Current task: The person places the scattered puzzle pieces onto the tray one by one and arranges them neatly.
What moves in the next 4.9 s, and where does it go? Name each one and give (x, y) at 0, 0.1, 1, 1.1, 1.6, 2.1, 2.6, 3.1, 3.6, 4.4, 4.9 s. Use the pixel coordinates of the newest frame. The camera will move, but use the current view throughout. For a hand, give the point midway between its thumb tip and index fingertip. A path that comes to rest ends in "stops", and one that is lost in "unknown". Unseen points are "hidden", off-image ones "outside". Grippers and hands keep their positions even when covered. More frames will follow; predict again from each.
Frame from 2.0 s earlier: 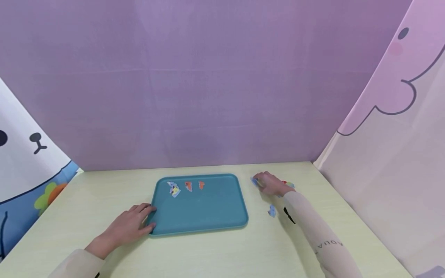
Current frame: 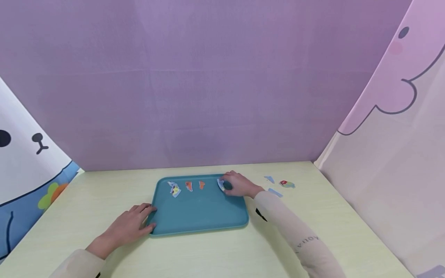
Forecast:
right hand: (220, 186) (218, 186) (211, 185) (211, 185) (211, 186) (212, 186) (217, 186) (231, 190) (245, 198) (265, 210) (270, 211)

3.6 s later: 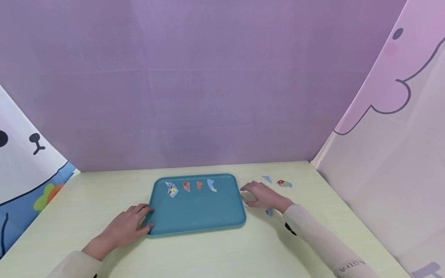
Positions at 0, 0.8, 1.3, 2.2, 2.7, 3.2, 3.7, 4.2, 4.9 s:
small notched blue puzzle piece: (270, 212) (269, 209) (270, 209) (270, 209) (266, 208) (256, 203) (244, 192) (234, 186) (226, 182)
right hand: (242, 197) (262, 209) (267, 211) (268, 211) (264, 208) (253, 203) (242, 193) (231, 187) (224, 183)

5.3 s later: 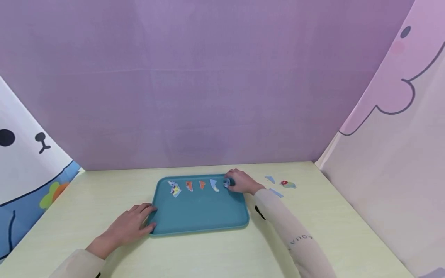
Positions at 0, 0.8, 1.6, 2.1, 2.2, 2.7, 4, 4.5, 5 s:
right hand: (224, 183) (223, 184) (227, 184) (240, 187) (243, 188) (259, 191) (278, 195) stops

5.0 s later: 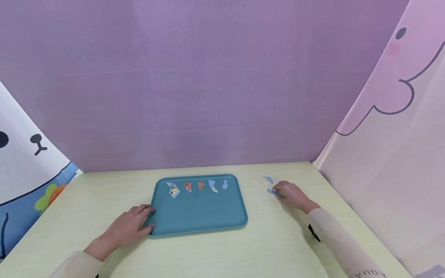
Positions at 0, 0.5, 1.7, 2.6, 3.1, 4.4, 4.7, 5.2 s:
long narrow blue puzzle piece: (274, 192) (273, 192) (273, 193) (256, 191) (234, 195) (186, 202) (178, 202) (172, 202)
right hand: (275, 194) (275, 194) (273, 195) (256, 192) (235, 196) (187, 202) (179, 202) (173, 201)

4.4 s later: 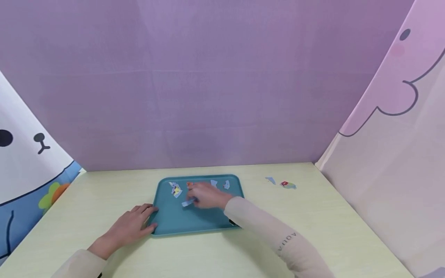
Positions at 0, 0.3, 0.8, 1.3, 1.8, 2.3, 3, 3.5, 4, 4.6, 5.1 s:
long narrow blue puzzle piece: (188, 202) (180, 202) (174, 202) stops
right hand: (189, 202) (182, 201) (176, 201) (173, 203) (172, 204) (173, 202) (187, 201) (202, 198) (222, 192) (246, 189) (261, 184)

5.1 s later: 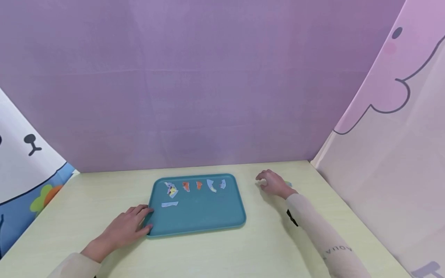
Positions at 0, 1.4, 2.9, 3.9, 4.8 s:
right hand: (258, 183) (265, 179) (268, 181) stops

